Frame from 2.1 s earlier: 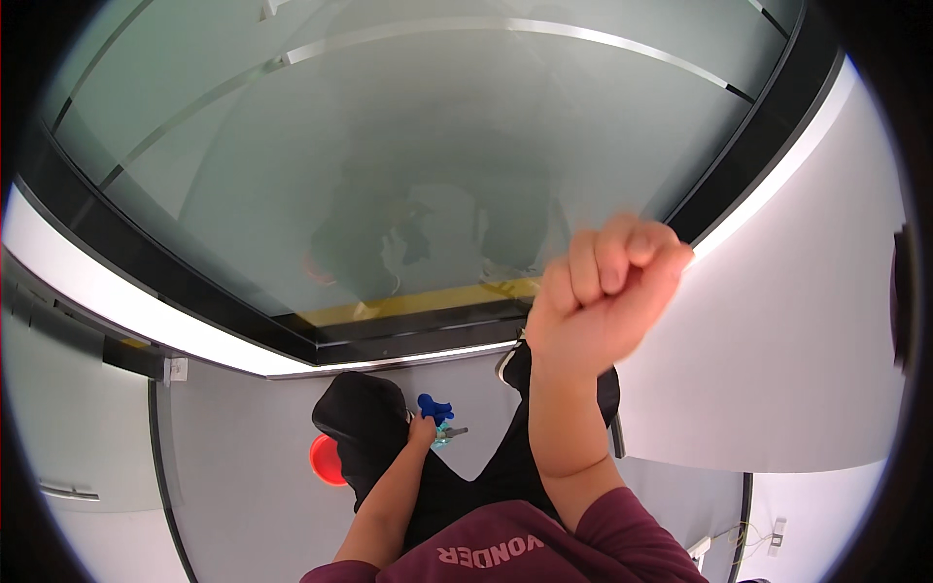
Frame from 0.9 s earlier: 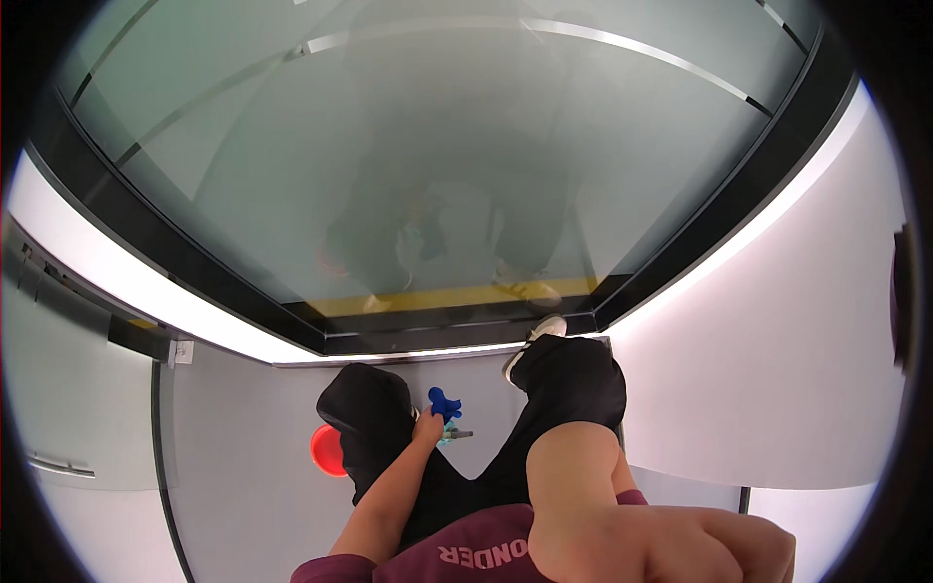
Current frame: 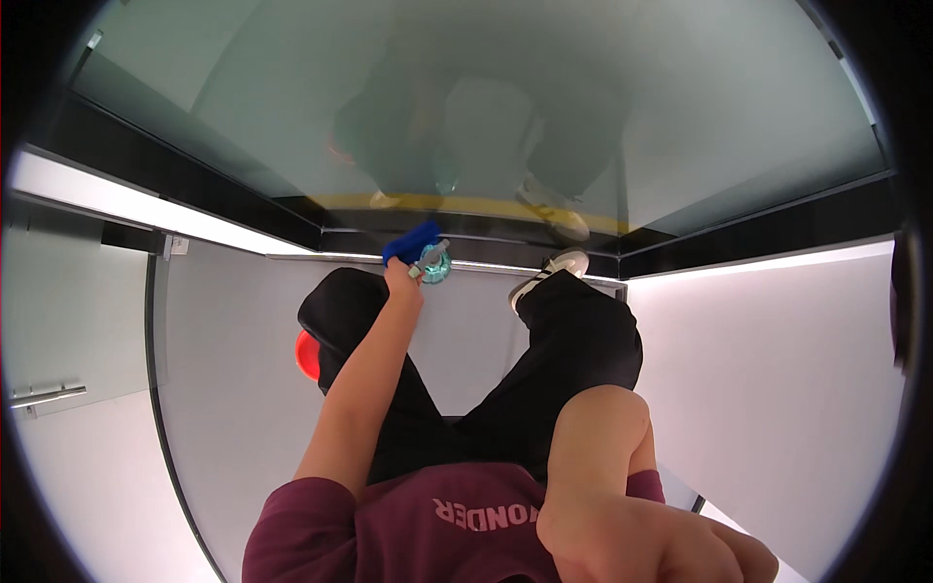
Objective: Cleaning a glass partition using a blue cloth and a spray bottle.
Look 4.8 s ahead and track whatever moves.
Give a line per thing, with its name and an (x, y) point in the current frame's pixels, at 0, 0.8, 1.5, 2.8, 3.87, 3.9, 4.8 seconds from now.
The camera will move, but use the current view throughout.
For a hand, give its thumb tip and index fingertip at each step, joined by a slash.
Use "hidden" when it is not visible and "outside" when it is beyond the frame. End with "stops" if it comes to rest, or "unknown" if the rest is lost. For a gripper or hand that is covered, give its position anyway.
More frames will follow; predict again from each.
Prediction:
blue cloth: (411, 242) (413, 248) (411, 253) (526, 177) (453, 150) (450, 144) (391, 130)
teal spray bottle: (434, 264) (446, 244) (455, 248) stops
left hand: (394, 255)/(407, 258) (413, 260)/(418, 257) (405, 262)/(412, 260) (501, 204)/(545, 189) (427, 164)/(477, 160) (419, 160)/(471, 157) (375, 156)/(396, 135)
right hand: outside (715, 353)/(718, 403) (696, 369)/(732, 402) (696, 524)/(664, 554) (793, 478)/(737, 538) (796, 474)/(739, 533) (773, 499)/(729, 542)

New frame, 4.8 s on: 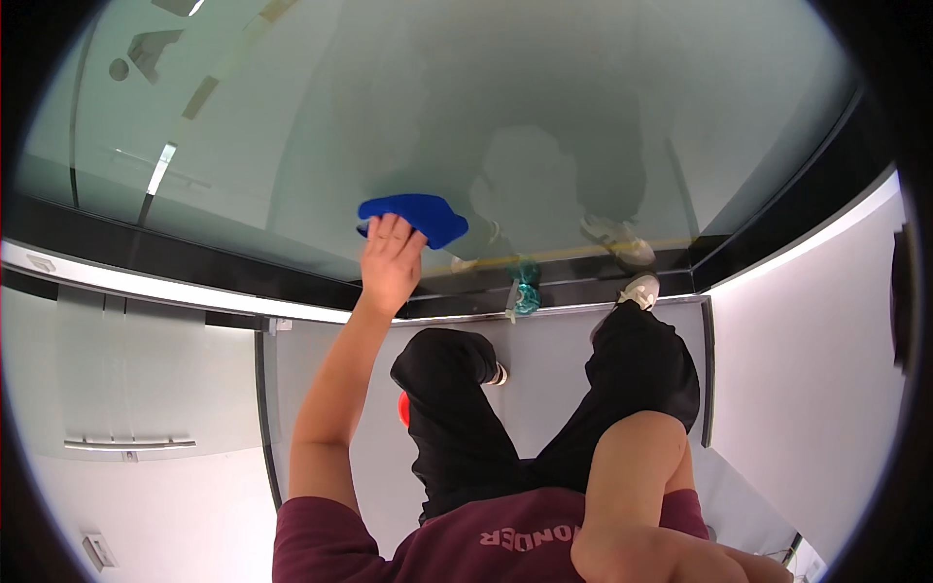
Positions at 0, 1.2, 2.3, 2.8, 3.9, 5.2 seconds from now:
blue cloth: (414, 219) (396, 231) (455, 168) (236, 155) (334, 14) (257, 459)
left hand: (408, 243)/(419, 222) (403, 255)/(407, 231) (457, 202)/(460, 168) (261, 163)/(243, 144) (382, 51)/(374, 9) (218, 549)/(60, 479)
right hand: outside (611, 554)/outside outside unknown

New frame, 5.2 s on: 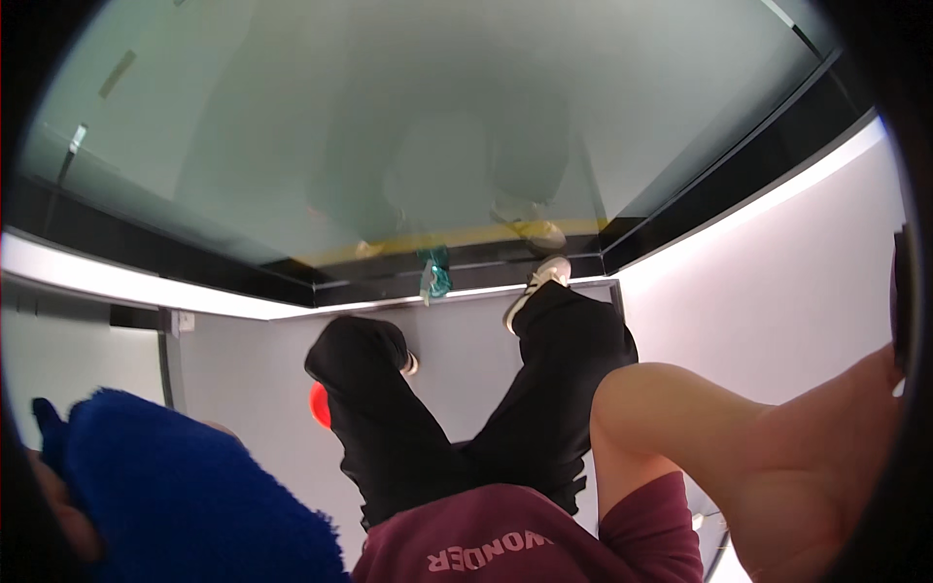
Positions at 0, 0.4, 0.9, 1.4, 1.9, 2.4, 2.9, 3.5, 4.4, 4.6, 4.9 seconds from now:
blue cloth: (189, 496) (136, 536) (109, 545) (125, 573) (234, 517) (418, 362) hidden (164, 205) (113, 126) hidden hidden

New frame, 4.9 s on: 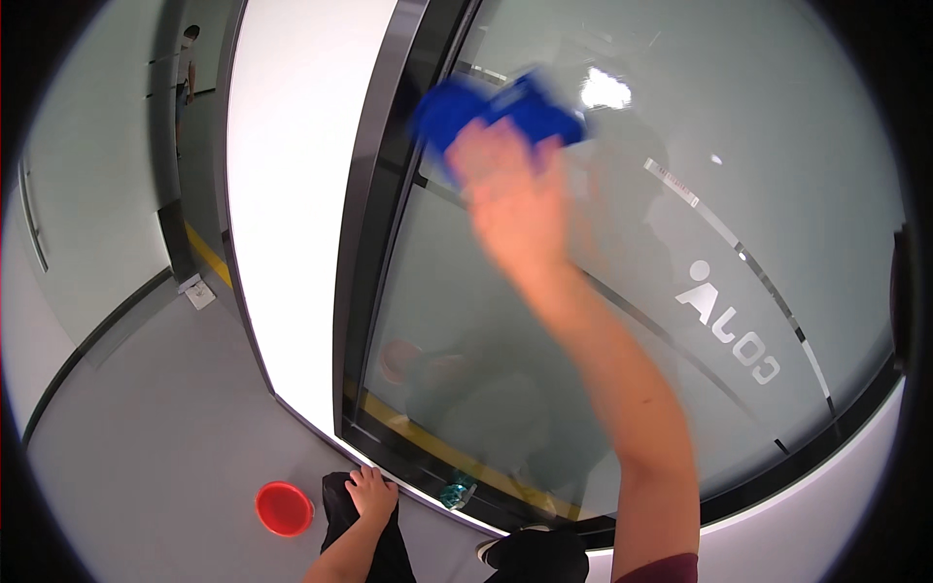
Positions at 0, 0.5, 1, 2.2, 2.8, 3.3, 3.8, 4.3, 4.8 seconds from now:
blue cloth: (493, 124) (508, 66) (440, 173) (792, 204) (824, 417) (783, 353) (590, 341) (795, 427) (773, 447)
right hand: (523, 175)/(494, 135) (497, 142)/(480, 99) (437, 221)/(427, 184) (756, 218)/(781, 183) (817, 410)/(832, 404) (753, 352)/(780, 339) (584, 370)/(581, 348) (774, 422)/(796, 413) (768, 438)/(783, 440)

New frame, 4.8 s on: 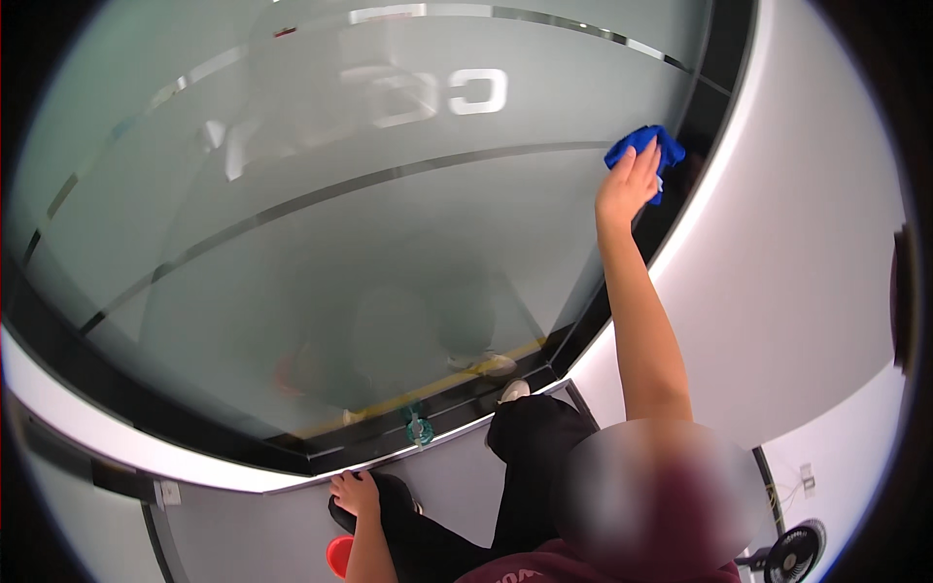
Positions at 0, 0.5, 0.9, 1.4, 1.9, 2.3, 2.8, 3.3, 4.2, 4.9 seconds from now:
blue cloth: (646, 154) (376, 207) (248, 339) (476, 212) (640, 197) (536, 227) (284, 348) (369, 310) (641, 203) (519, 260)
right hand: (627, 151)/(651, 139) (356, 256)/(352, 229) (272, 355)/(241, 350) (461, 254)/(449, 223) (615, 201)/(638, 180) (505, 247)/(525, 221) (309, 363)/(278, 356) (395, 330)/(363, 327) (625, 215)/(632, 190) (490, 292)/(501, 263)

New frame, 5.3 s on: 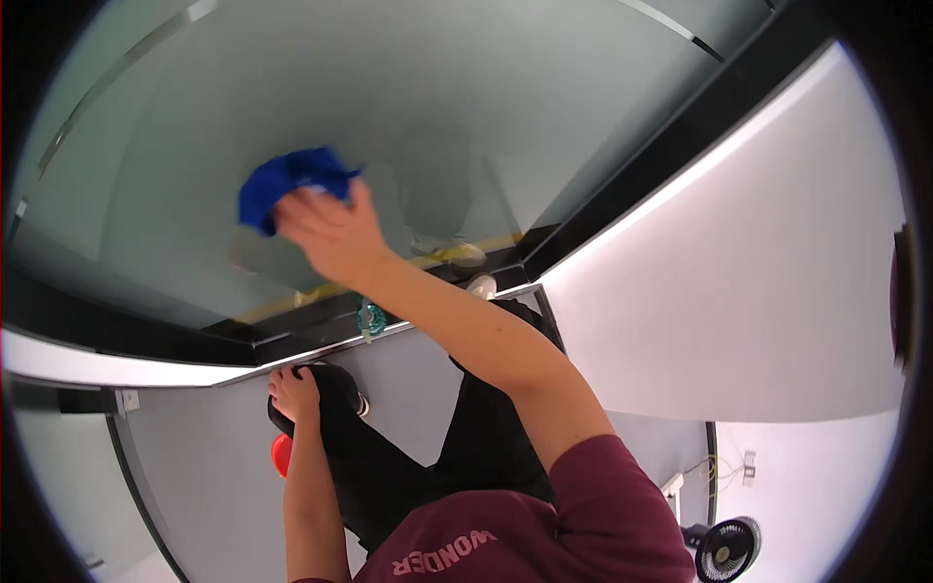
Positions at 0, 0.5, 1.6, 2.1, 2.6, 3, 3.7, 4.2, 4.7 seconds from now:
blue cloth: (294, 187) (460, 156) (463, 189) (338, 242) (569, 190) (537, 231) (408, 254) (491, 255) (526, 248)
right hand: (300, 232)/(283, 221) (463, 189)/(447, 173) (427, 220)/(439, 194) (366, 254)/(340, 258) (556, 210)/(560, 198) (539, 221)/(552, 215) (429, 232)/(422, 229) (505, 240)/(499, 235) (523, 239)/(529, 230)

